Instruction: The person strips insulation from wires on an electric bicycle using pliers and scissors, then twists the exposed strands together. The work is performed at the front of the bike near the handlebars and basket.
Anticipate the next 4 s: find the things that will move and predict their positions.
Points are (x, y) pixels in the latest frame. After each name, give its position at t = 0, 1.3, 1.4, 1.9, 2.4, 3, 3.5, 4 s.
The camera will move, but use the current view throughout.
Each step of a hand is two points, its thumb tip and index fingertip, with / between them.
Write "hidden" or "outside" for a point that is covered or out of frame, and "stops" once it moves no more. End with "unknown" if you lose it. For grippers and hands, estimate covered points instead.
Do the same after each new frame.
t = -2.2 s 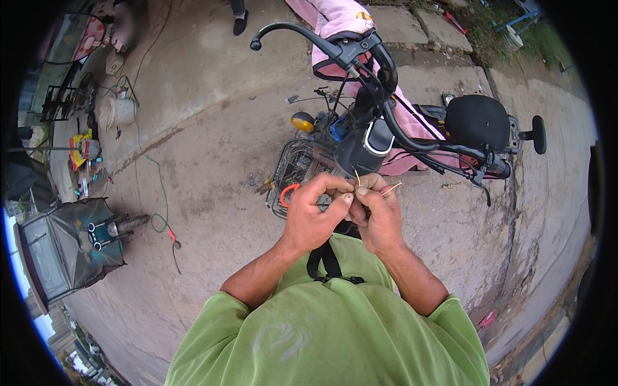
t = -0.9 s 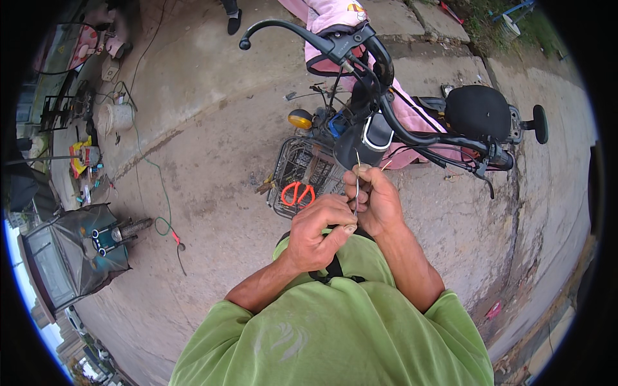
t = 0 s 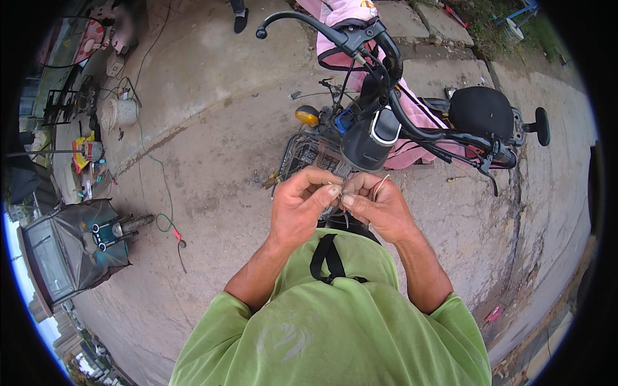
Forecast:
short black cable with coloured wires: (346, 196) (346, 200) (349, 197) (347, 200) (349, 200) (363, 199) (362, 198) (356, 198)
orange-handled scissors: (306, 176) (306, 176) (306, 176) (306, 176) (306, 176) (307, 181) (310, 187) (310, 209)
left hand: (335, 189)/(336, 183) (318, 173)/(317, 164) (316, 176)/(311, 165) (338, 202)/(337, 199) (326, 198)/(329, 195) (314, 198)/(303, 175) (314, 200)/(303, 183) (303, 214)/(309, 190)
right hand: (346, 199)/(347, 199) (346, 205)/(344, 196) (348, 200)/(349, 191) (348, 203)/(352, 198) (353, 202)/(355, 199) (365, 197)/(365, 200) stops

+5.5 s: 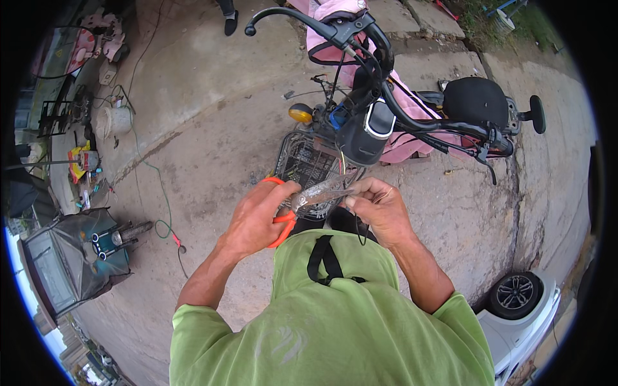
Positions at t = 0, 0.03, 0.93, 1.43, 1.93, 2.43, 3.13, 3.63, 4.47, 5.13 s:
short black cable with coloured wires: (351, 196) (352, 196) (344, 205) (355, 191) (323, 192) (275, 193) (266, 189) (279, 187) (289, 185) (285, 180)
orange-handled scissors: (298, 202) (298, 203) (297, 229) (289, 213) (258, 158) (206, 157) (216, 138) (195, 126) (239, 200) (236, 196)
left hand: (284, 213)/(296, 188) (284, 214)/(297, 189) (292, 241)/(297, 222) (306, 218)/(292, 185) (299, 182)/(285, 137) (248, 176)/(240, 134) (256, 171)/(256, 126) (237, 159)/(234, 117) (249, 216)/(256, 191) (243, 211)/(252, 191)
right hand: (348, 202)/(348, 194) (348, 203)/(348, 195) (341, 213)/(345, 206) (357, 197)/(354, 193) (326, 193)/(327, 192) (272, 196)/(280, 195) (266, 195)/(274, 192) (276, 190)/(280, 193) (284, 187)/(288, 187) (282, 180)/(289, 182)

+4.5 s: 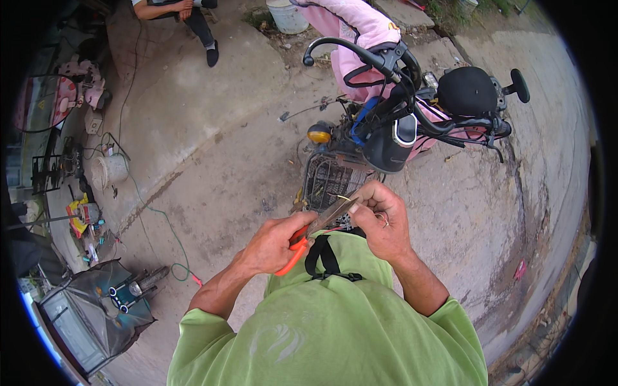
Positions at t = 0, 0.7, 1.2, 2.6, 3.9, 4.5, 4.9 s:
short black cable with coloured wires: (355, 206) (349, 202) (351, 199) (354, 197) (361, 199) (364, 192) (361, 201)
orange-handled scissors: (309, 230) (304, 229) (307, 226) (308, 222) (315, 224) (286, 200) (336, 198)
left hand: (311, 243)/(315, 217) (304, 240)/(309, 218) (306, 238)/(311, 216) (305, 233)/(310, 212) (313, 236)/(317, 213) (301, 216)/(299, 186) (333, 197)/(340, 164)
right hand: (352, 208)/(355, 207) (347, 203)/(354, 203) (349, 199)/(355, 200) (352, 198)/(358, 198) (355, 200)/(361, 198) (360, 194)/(363, 194) (349, 202)/(353, 201)

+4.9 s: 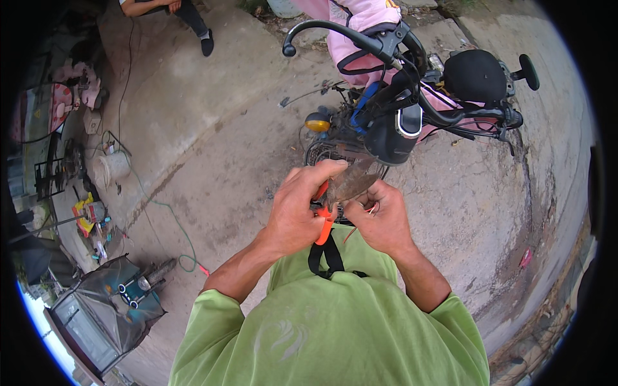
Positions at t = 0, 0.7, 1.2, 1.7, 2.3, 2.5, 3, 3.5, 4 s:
short black cable with coloured wires: (359, 203) (354, 216) (350, 218) (375, 204) (359, 223) (360, 225) (358, 226) (359, 226) (356, 217)
orange-handled scissors: (331, 201) (333, 213) (329, 215) (284, 180) (332, 216) (339, 216) (337, 219) (335, 221) (324, 214)
left hand: (329, 199)/(335, 164) (331, 211)/(340, 184) (332, 211)/(335, 188) (306, 193)/(297, 161) (336, 222)/(341, 190) (337, 221)/(339, 189) (339, 220)/(344, 193) (341, 222)/(344, 194) (334, 208)/(334, 181)
right hand: (347, 203)/(351, 201) (344, 216)/(349, 212) (344, 219)/(352, 216) (371, 210)/(375, 207) (356, 225)/(363, 221) (355, 226)/(363, 223) (350, 229)/(358, 222) (353, 228)/(361, 225) (351, 218)/(359, 216)

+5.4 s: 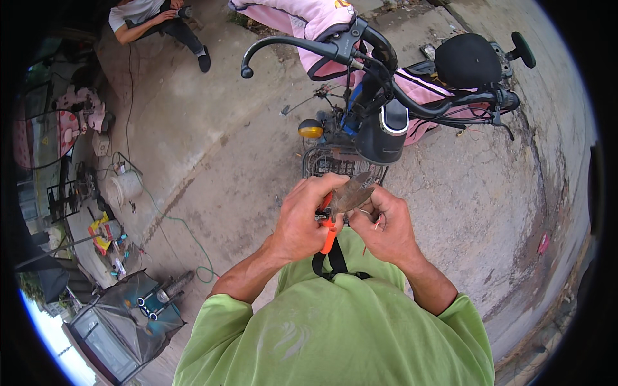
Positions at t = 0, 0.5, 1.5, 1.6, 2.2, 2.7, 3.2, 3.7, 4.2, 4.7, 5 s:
short black cable with coloured wires: (361, 211) (358, 222) (372, 201) (373, 200) (355, 208) (351, 215) (348, 218) (348, 224) (381, 210) (370, 206) (363, 211)
orange-handled scissors: (335, 207) (332, 218) (328, 225) (325, 222) (322, 203) (329, 216) (315, 216) (317, 220) (273, 189) (321, 205) (310, 187)
left hand: (334, 208)/(340, 179) (332, 212)/(338, 191) (324, 237)/(331, 210) (322, 235)/(327, 207) (334, 209)/(335, 172) (337, 215)/(334, 183) (324, 213)/(325, 190) (323, 218)/(326, 199) (299, 196)/(285, 165) (340, 209)/(334, 174) (345, 201)/(336, 166)
right hand: (353, 213)/(357, 210) (351, 221)/(356, 221) (369, 203)/(372, 201) (369, 203)/(372, 201) (349, 211)/(354, 211) (349, 218)/(353, 216) (349, 222)/(352, 220) (351, 227)/(354, 226) (380, 212)/(383, 214) (367, 207)/(368, 209) (360, 216)/(361, 214)

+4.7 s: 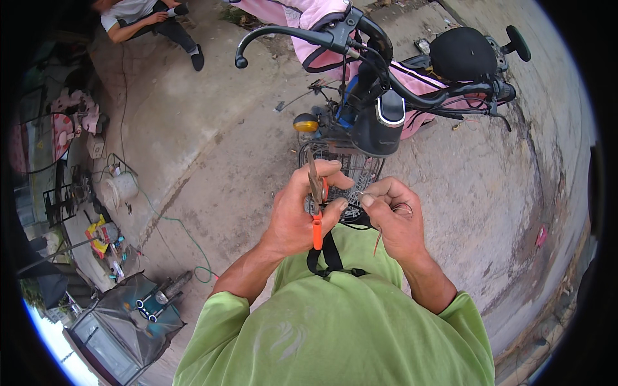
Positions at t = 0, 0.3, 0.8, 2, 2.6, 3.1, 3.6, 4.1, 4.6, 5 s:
short black cable with coloured wires: (368, 198) (361, 203) (361, 217) (345, 200) (347, 202) (348, 209) (347, 200) (356, 206) (350, 196) (341, 195)
orange-handled scissors: (318, 198) (307, 178) (264, 144) (283, 174) (292, 179) (285, 164) (268, 169) (240, 159) (272, 186) (289, 191)
left hand: (338, 202)/(331, 165) (343, 192)/(332, 157) (314, 161)/(291, 122) (318, 194)/(308, 155) (325, 201)/(316, 161) (314, 191)/(307, 154) (314, 194)/(296, 150) (292, 175)/(271, 140) (307, 200)/(295, 166) (322, 203)/(310, 170)
right hand: (365, 199)/(366, 201) (358, 207)/(359, 206) (356, 218)/(357, 213) (345, 203)/(346, 201) (349, 200)/(349, 199) (353, 204)/(349, 204) (349, 197)/(349, 198) (347, 206)/(350, 208) (347, 194)/(351, 196) (345, 189)/(347, 189)

